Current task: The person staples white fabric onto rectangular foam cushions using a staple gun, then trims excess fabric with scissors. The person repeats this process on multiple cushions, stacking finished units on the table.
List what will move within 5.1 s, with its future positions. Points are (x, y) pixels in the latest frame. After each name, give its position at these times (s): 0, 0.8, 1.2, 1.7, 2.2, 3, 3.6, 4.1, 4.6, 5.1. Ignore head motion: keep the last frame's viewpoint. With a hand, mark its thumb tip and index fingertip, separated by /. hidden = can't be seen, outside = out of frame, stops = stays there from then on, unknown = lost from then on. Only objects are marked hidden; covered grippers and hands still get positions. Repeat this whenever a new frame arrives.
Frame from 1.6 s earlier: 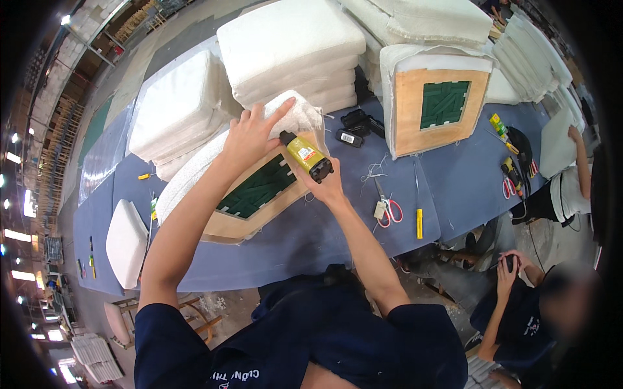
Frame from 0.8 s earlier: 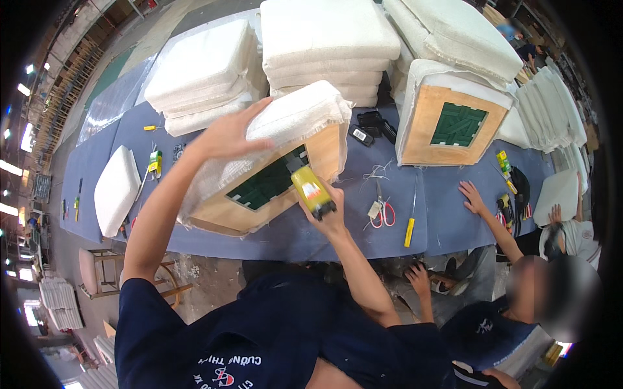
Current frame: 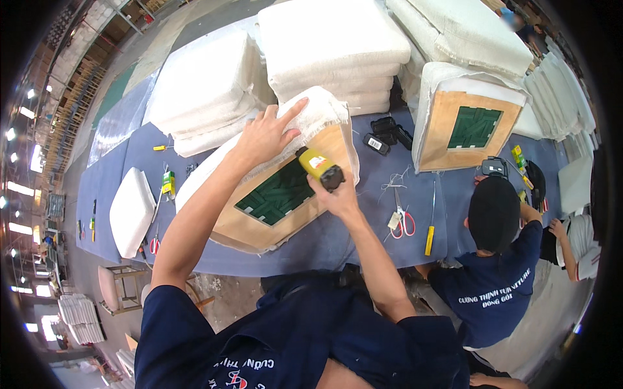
white upholstered seat cushion with wooden base: (274, 173) (282, 171) (275, 173) (278, 173) (337, 215) stops
yellow pneumatic staple gun: (320, 168) (324, 166) (321, 158) (307, 173) (358, 224) (388, 186) (358, 183) (352, 192) (346, 193) (337, 209)
strip of staples: hidden hidden hidden hidden hidden hidden hidden hidden (217, 169) (290, 207)
left hand: (297, 131)/(306, 101) (282, 135)/(295, 102) (275, 148)/(283, 117) (272, 160)/(291, 122) (298, 218)/(309, 169) (217, 211)/(227, 204) (189, 206)/(184, 205) (183, 215)/(180, 213) (203, 196)/(205, 178) (266, 227)/(276, 204)
right hand: (310, 179)/(315, 169) (309, 177)/(315, 171) (307, 168)/(310, 164) (293, 184)/(300, 177) (339, 240)/(334, 207) (374, 204)/(385, 195) (340, 198)/(343, 181) (333, 202)/(341, 184) (355, 197)/(332, 187) (355, 214)/(330, 203)

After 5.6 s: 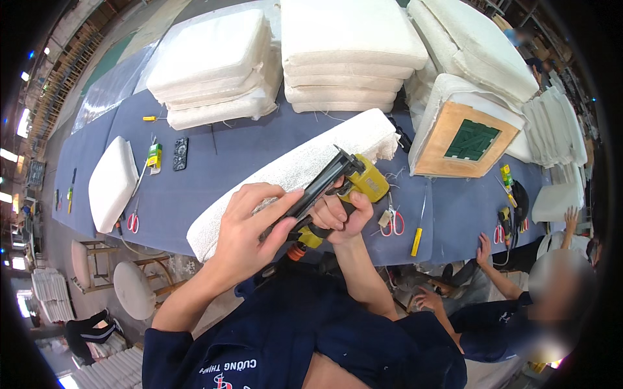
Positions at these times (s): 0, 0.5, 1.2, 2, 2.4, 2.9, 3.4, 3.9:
white upholstered seat cushion with wooden base: (292, 175) (292, 175) (276, 158) (275, 154) (276, 155) (273, 162) (275, 159) (265, 165)
yellow pneumatic staple gun: (343, 190) (330, 197) (312, 174) (316, 152) (322, 154) (310, 160) (294, 172) (287, 167)
left hand: (282, 223)/(292, 189) (292, 203)/(286, 144) (286, 95)/(294, 85) (282, 133)/(303, 97) (261, 113)/(273, 91) (268, 146)/(284, 111) (263, 151)/(284, 112) (246, 155)/(252, 120)
right hand: (359, 194)/(340, 184) (329, 209)/(301, 196) (308, 182)/(316, 160) (301, 163)/(305, 159) (306, 160)/(308, 157) (295, 169)/(297, 165) (281, 185)/(289, 169) (274, 178)/(277, 170)

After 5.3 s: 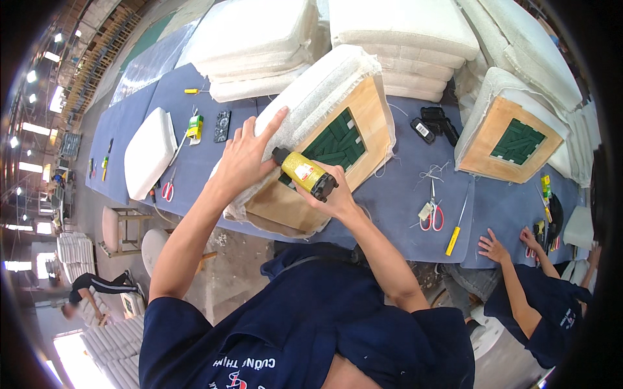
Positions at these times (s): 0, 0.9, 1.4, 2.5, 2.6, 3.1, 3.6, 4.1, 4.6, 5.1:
white upholstered seat cushion with wooden base: (309, 144) (304, 148) (301, 148) (330, 165) (356, 176) (356, 184) (326, 172) (317, 174) stops
yellow pneumatic staple gun: (304, 173) (297, 186) (302, 184) (401, 191) (413, 200) (411, 204) stops
left hand: (271, 160)/(283, 111) (260, 179)/(262, 129) (251, 180)/(246, 145) (274, 257)/(275, 181) (295, 211)/(306, 179) (294, 167)/(298, 170) (270, 154)/(267, 170) (255, 165)/(260, 175) (251, 166)/(256, 178) (244, 168)/(256, 174)
right hand: (297, 194)/(305, 164) (290, 204)/(294, 179) (295, 207)/(300, 179) (387, 203)/(404, 184) (398, 208)/(415, 191) (392, 207)/(421, 164) (470, 151)/(475, 144) (428, 96)/(435, 97) (430, 148)/(450, 146) (365, 168)/(379, 164)

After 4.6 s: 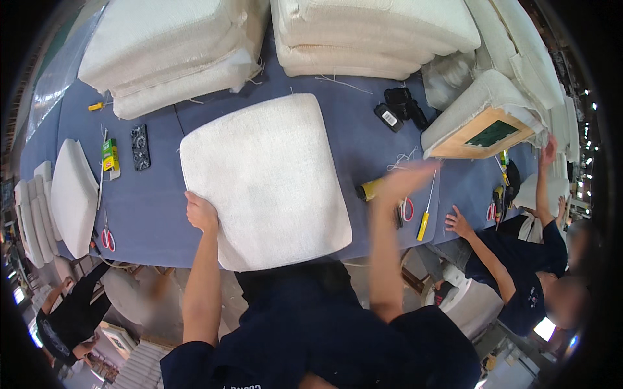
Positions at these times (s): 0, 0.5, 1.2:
white upholstered seat cushion with wooden base: (266, 182) (270, 194) (307, 256)
left hand: (187, 191)/(196, 198) (184, 210)/(198, 204) (342, 253)/(378, 198)
right hand: (411, 156)/(431, 151) (329, 174)/(340, 161) (419, 241)/(395, 234)

